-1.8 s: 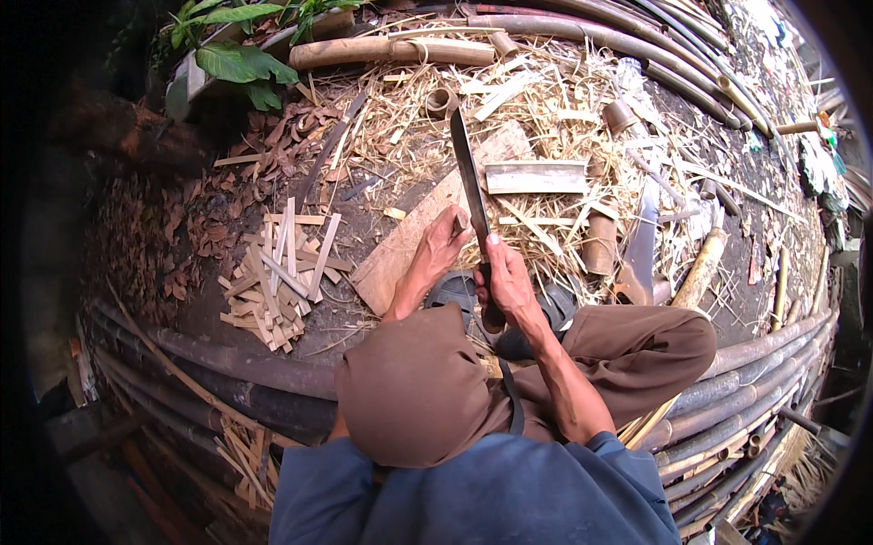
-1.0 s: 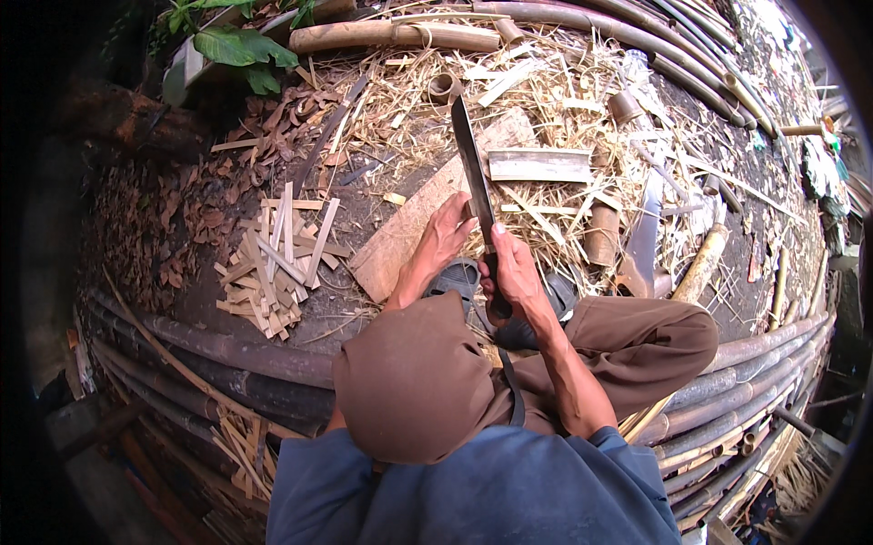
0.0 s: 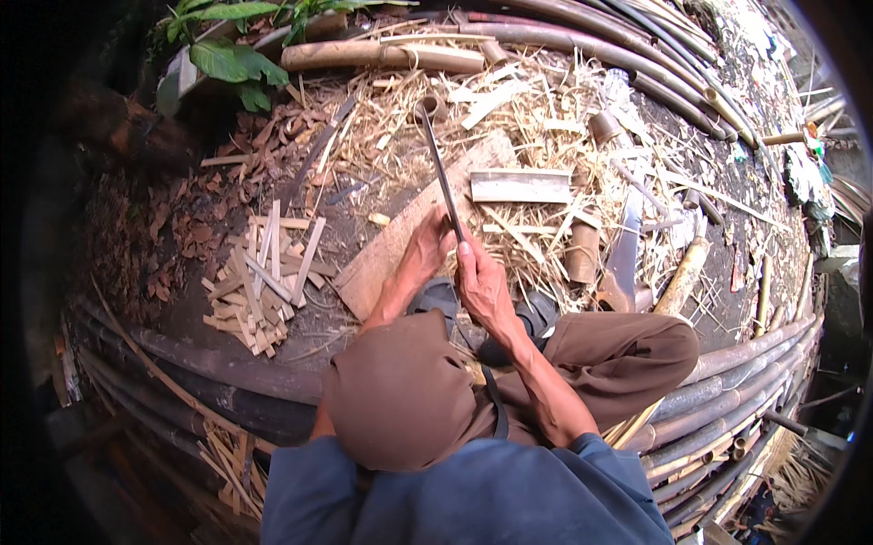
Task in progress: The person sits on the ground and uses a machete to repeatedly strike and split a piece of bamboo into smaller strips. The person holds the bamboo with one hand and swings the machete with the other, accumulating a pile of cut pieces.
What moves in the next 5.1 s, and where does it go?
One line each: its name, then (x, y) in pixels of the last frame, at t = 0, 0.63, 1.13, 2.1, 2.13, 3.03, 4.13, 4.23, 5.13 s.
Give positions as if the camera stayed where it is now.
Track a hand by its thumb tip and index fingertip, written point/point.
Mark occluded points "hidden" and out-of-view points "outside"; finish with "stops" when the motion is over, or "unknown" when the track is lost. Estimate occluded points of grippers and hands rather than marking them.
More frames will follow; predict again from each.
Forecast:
machete with black grip: (445, 187) (448, 172) (427, 203) (451, 222) (450, 225) (431, 220) (424, 233) (424, 232) (411, 230)
flat bamboo strip: (447, 222) (437, 205) (441, 213) (451, 220) (449, 221) (440, 196) (440, 206) (458, 199) (410, 145)
left hand: (453, 229)/(450, 218) (423, 265)/(397, 230) (395, 266)/(384, 247) (482, 195)/(472, 184) (479, 198)/(471, 184) (369, 286)/(371, 280) (470, 189)/(464, 158) (463, 194)/(459, 174) (402, 125)/(398, 127)
right hand: (463, 247)/(459, 224) (463, 238)/(461, 212) (452, 233)/(458, 215) (456, 259)/(459, 254) (455, 260)/(457, 255) (441, 259)/(447, 256) (443, 271)/(447, 267) (442, 272)/(447, 268) (449, 291)/(456, 281)

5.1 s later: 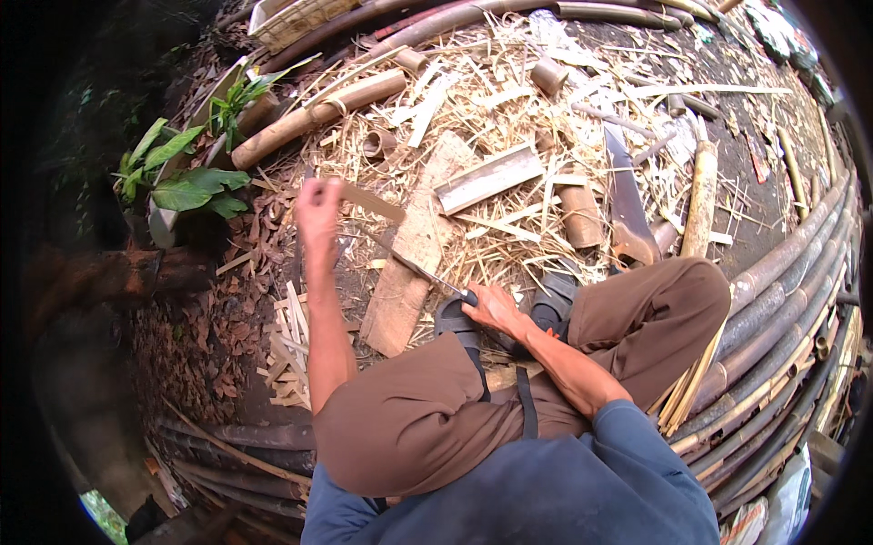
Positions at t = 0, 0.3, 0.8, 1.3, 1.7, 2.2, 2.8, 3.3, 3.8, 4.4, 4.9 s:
machete with black grip: (406, 263) (451, 263) (420, 286) (435, 281) (438, 278) (440, 279) (428, 281) (398, 272) (402, 287) (442, 277) (451, 257)
flat bamboo strip: (357, 198) (350, 237) (381, 265) (389, 264) (383, 262) (387, 262) (377, 262) (372, 256) (397, 264) (367, 257) (337, 245)
flat bamboo strip: (382, 208) (370, 275) stops
left hand: (340, 185)/(340, 187) (309, 243)/(313, 246) (357, 273)/(356, 266) (366, 272)/(368, 268) (356, 271)/(354, 263) (367, 268)/(360, 254) (358, 271)/(360, 269) (353, 255)/(359, 247) (355, 249)/(388, 249) (381, 262)/(389, 253) (352, 241)/(337, 237)
right hand: (463, 305)/(469, 291) (468, 295)/(484, 298) (446, 307)/(457, 305) (460, 308)/(468, 306) (460, 302)/(473, 309) (463, 302)/(476, 305) (457, 304)/(473, 303) (415, 259)/(427, 256) (439, 271)/(446, 283) (469, 284)/(476, 261) (472, 289)/(483, 288)

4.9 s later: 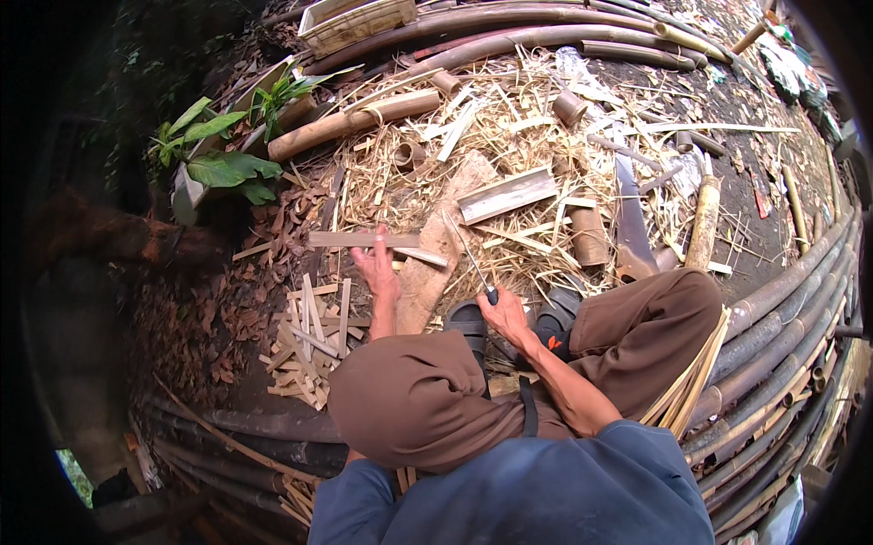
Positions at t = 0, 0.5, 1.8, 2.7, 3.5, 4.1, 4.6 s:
machete with black grip: (471, 255) (448, 264) (394, 274) (429, 267) (429, 267) (420, 294) (466, 260)
flat bamboo strip: (363, 240) (417, 241) (397, 263) (400, 248) (389, 256) (365, 306) (317, 343)
left hand: (378, 237)/(363, 232) (393, 240)/(403, 244) (405, 268)/(414, 269) (405, 243)/(409, 230) (407, 233)/(399, 209) (374, 281)/(367, 270) (395, 252)/(379, 253)
right hand: (483, 296)/(493, 298) (466, 298)/(473, 293) (462, 286)/(468, 273) (420, 267)/(426, 276) (442, 282)/(450, 300) (466, 294)/(469, 304) (507, 303)/(518, 287)

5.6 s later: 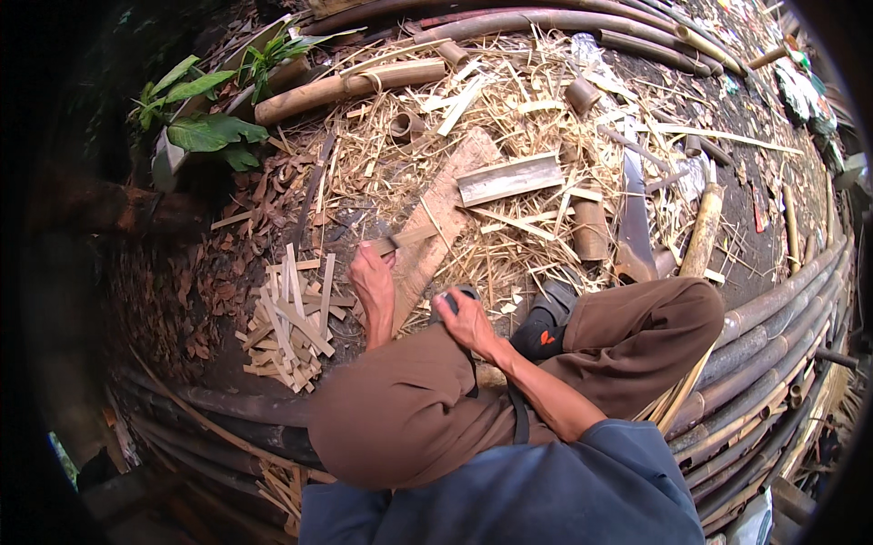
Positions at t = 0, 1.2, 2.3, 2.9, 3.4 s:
machete with black grip: (446, 292) (403, 235) (399, 232) (381, 223) (379, 209)
flat bamboo strip: (402, 240) (424, 240) (437, 236) (432, 236) (425, 232)
left hand: (362, 244)/(379, 249) (443, 234)/(437, 229) (457, 240)/(449, 223) (454, 235)/(448, 224) (442, 236)/(435, 216)
right hand: (440, 299)/(448, 299) (461, 265)/(457, 234) (466, 248)/(460, 270) (456, 250)/(452, 228) (445, 246)/(442, 224)

